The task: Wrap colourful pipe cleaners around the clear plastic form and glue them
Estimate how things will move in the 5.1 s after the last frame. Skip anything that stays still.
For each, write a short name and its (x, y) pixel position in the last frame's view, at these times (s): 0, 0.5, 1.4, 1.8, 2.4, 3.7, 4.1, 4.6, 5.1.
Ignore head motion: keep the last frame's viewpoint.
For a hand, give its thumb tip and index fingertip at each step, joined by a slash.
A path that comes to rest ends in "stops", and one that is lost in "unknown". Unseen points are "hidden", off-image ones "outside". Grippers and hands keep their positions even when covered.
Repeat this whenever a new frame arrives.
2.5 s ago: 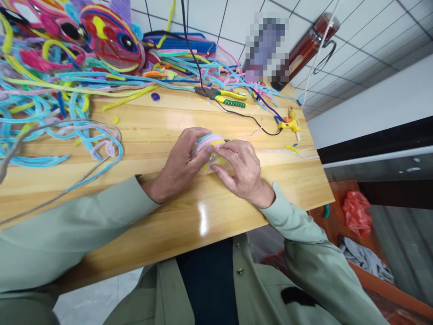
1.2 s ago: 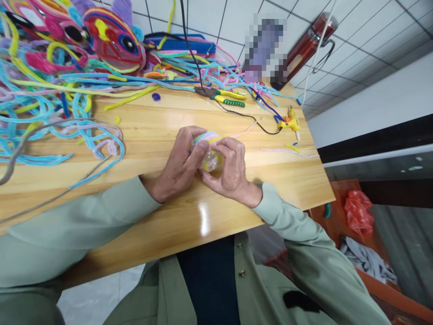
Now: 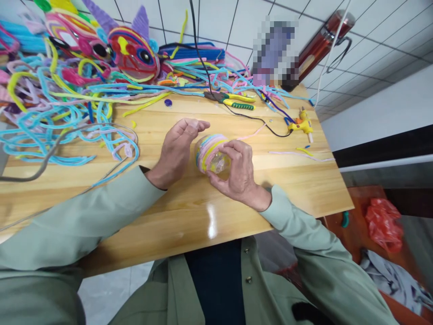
left hand: (199, 118)/(201, 130) (200, 119)/(199, 136) (205, 125)/(204, 134) (213, 142)/(211, 137) stops

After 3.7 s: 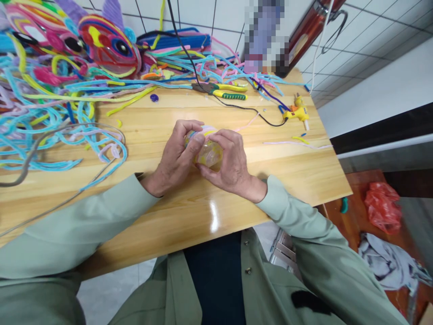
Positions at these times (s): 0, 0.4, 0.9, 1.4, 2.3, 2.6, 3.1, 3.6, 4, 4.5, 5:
left hand: (201, 138)/(201, 131) (204, 139)/(199, 131) (203, 138)/(201, 132) (203, 138)/(202, 133) (201, 136)/(202, 131) (208, 141)/(203, 130) (205, 139)/(202, 132) (200, 133)/(201, 131) (182, 109)/(194, 125) (197, 127)/(198, 123) (206, 137)/(206, 128)
right hand: (199, 161)/(203, 138) (199, 161)/(204, 137) (199, 163)/(201, 144) (200, 163)/(200, 145) (198, 165)/(210, 143) (199, 164)/(210, 142) (200, 163)/(207, 141) (199, 163)/(208, 140) stops

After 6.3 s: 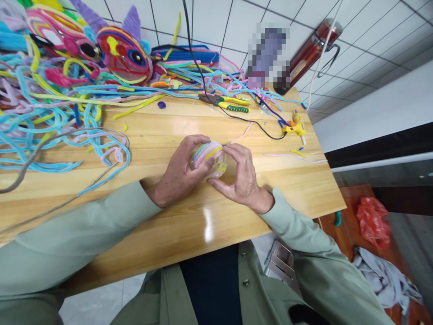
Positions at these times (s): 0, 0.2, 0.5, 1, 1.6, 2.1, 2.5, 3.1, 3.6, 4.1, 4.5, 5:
left hand: (213, 158)/(209, 143) (213, 158)/(208, 142) (212, 157)/(206, 142) (218, 153)/(208, 139) (212, 155)/(205, 138) (214, 155)/(203, 139) (208, 150)/(203, 139) (216, 145)/(204, 137) (216, 152)/(206, 135) stops
right hand: (206, 182)/(222, 147) (207, 181)/(225, 147) (207, 182)/(225, 147) (207, 181)/(220, 148) (209, 179)/(213, 148) (207, 179)/(211, 150) (209, 179)/(213, 148) (210, 175)/(214, 144) (211, 173)/(215, 145) (210, 175)/(213, 149) (209, 176)/(217, 144) (210, 177)/(212, 149)

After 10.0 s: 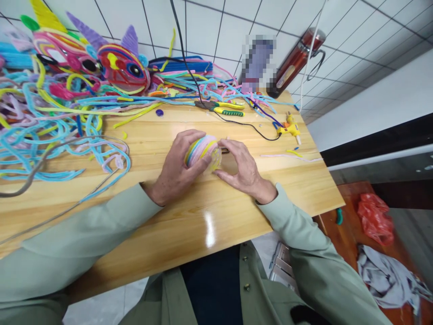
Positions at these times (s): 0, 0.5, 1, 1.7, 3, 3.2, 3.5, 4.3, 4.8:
left hand: (210, 157)/(206, 137) (208, 160)/(206, 141) (210, 162)/(208, 142) (208, 160)/(206, 141) (207, 160)/(205, 138) (206, 158)/(204, 138) (206, 159)/(204, 138) (208, 149)/(205, 139) (219, 171)/(211, 135)
right hand: (212, 173)/(216, 140) (213, 172)/(211, 145) (215, 171)/(210, 151) (215, 170)/(212, 147) (214, 169)/(209, 145) (214, 170)/(210, 145) (214, 170)/(209, 146) (216, 171)/(211, 143) (221, 168)/(217, 139)

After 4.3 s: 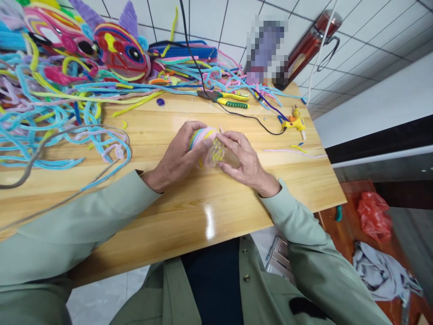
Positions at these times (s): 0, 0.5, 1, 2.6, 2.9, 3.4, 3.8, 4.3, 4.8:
yellow hot glue gun: (296, 123) (296, 123) (296, 123) (322, 104) (306, 112) (276, 123) (263, 133) (266, 140) (266, 140)
left hand: (211, 141)/(208, 130) (221, 164)/(214, 127) (217, 161)/(213, 127) (214, 161)/(210, 129) (213, 158)/(206, 131) (212, 161)/(208, 124) (211, 162)/(205, 120) (214, 162)/(202, 115) (212, 163)/(204, 117)
right hand: (218, 164)/(214, 135) (224, 161)/(220, 132) (227, 155)/(228, 128) (319, 104)/(320, 115) (301, 128)/(302, 128) (267, 144)/(258, 146) (252, 155)/(247, 157) (245, 159)/(234, 155) (243, 159)/(237, 162)

